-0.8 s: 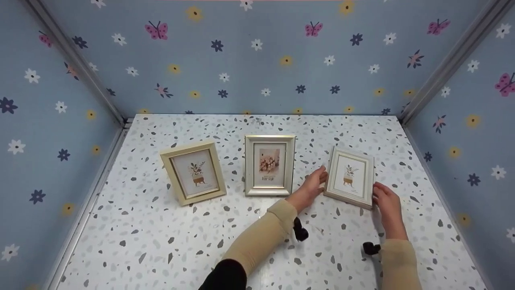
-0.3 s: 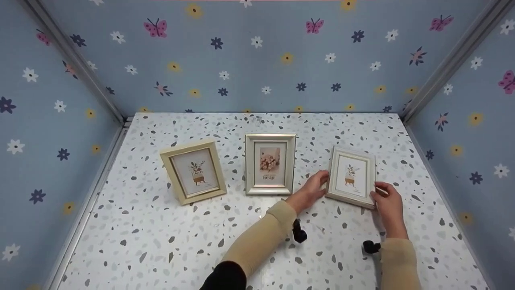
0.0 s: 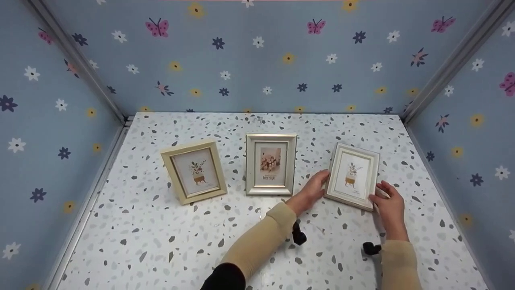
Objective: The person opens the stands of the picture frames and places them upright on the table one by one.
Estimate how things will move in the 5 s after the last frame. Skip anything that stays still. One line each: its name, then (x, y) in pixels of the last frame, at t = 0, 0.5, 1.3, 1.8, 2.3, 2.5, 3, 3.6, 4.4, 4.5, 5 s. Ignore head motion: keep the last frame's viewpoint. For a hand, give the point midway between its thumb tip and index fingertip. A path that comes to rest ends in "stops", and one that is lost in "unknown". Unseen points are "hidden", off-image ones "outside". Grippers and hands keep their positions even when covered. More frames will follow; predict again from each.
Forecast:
silver picture frame with potted plant print: (352, 176) (354, 174) (358, 174) (359, 176) (358, 177) (357, 178) (353, 184) (356, 189) (358, 198) stops
left hand: (324, 168) (321, 167) (322, 166) (321, 167) (319, 168) (318, 170) (315, 170) (316, 176) (317, 189) (316, 188) (314, 183)
right hand: (369, 184) (366, 183) (368, 183) (370, 182) (369, 184) (369, 185) (366, 186) (367, 186) (363, 189) stops

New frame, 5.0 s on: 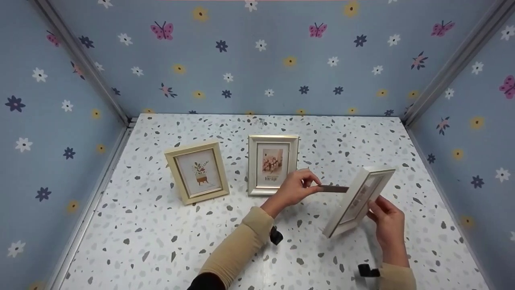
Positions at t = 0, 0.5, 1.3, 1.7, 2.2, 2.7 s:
silver picture frame with potted plant print: (358, 201) (362, 198) (362, 182) (358, 180) stops
left hand: (315, 184) (315, 177) (315, 160) stops
right hand: (363, 192) (368, 192) (373, 185) (372, 184) (370, 184) (368, 187)

